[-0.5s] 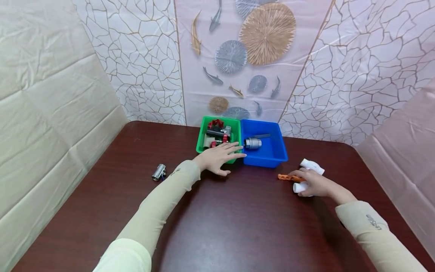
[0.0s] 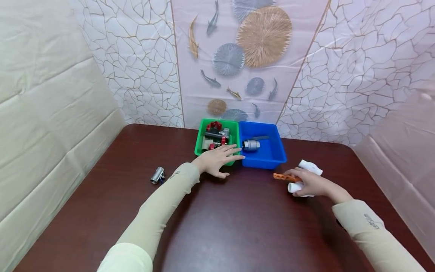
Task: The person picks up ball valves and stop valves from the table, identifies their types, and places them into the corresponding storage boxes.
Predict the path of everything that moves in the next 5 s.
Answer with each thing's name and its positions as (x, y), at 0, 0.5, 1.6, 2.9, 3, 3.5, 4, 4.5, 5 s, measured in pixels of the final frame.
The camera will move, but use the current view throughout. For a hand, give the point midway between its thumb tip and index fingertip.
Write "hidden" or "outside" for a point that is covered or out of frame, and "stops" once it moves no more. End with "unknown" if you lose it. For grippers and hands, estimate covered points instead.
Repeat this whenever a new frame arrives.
white ball valve with orange handle: (297, 186) (289, 180) (272, 150) (267, 138) (266, 138) (264, 136) (263, 140) stops
right hand: (291, 184) (283, 177) (267, 144) (266, 131) (265, 131) (264, 131) (263, 135) (263, 138) (263, 139)

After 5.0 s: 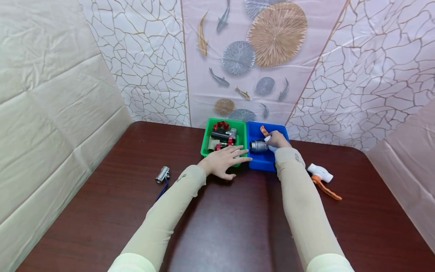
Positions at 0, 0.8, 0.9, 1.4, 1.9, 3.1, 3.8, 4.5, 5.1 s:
right hand: (271, 140) (273, 137) (274, 136) (279, 134) (284, 134) (302, 147) (304, 152) (300, 157) (295, 157)

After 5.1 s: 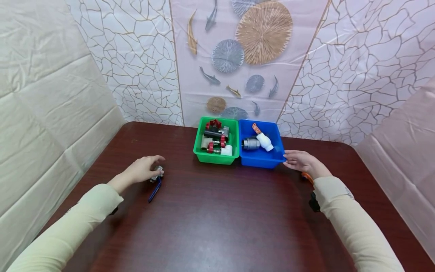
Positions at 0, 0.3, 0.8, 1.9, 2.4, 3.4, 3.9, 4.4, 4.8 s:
steel ball valve with blue handle: (158, 176) (157, 176) (158, 173) (172, 168) (196, 162) (243, 147) (260, 143) (266, 146) (272, 151)
left hand: (169, 165) (169, 165) (169, 168) (181, 167) (203, 164) (249, 150) (267, 144) (273, 148) (279, 151)

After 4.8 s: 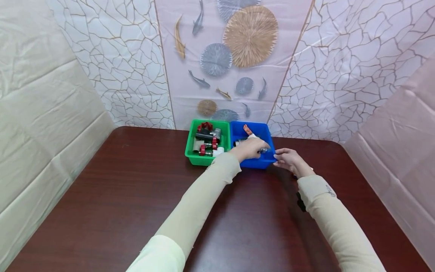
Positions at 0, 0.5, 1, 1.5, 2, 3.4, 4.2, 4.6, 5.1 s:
steel ball valve with blue handle: (263, 151) (265, 153) (261, 153) (260, 156) (259, 158) stops
left hand: (270, 151) (273, 155) (268, 156) (268, 158) (269, 157) (264, 150) (253, 154) (244, 156) (236, 162)
right hand: (277, 154) (277, 154) (278, 154) (278, 154) (278, 154) (278, 153) (283, 154) (290, 155) (296, 155)

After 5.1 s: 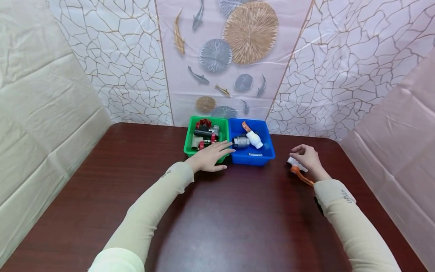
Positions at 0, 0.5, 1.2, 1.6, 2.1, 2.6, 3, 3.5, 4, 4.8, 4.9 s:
white ball valve with orange handle: (298, 167) (299, 168) (296, 165) (296, 165) (298, 162) (294, 151) (284, 142) (268, 133) (252, 132) (242, 142) (241, 144)
right hand: (295, 152) (295, 155) (293, 163) (295, 164) (297, 160) (292, 149) (283, 141) (268, 133) (253, 131) (243, 143) (242, 144)

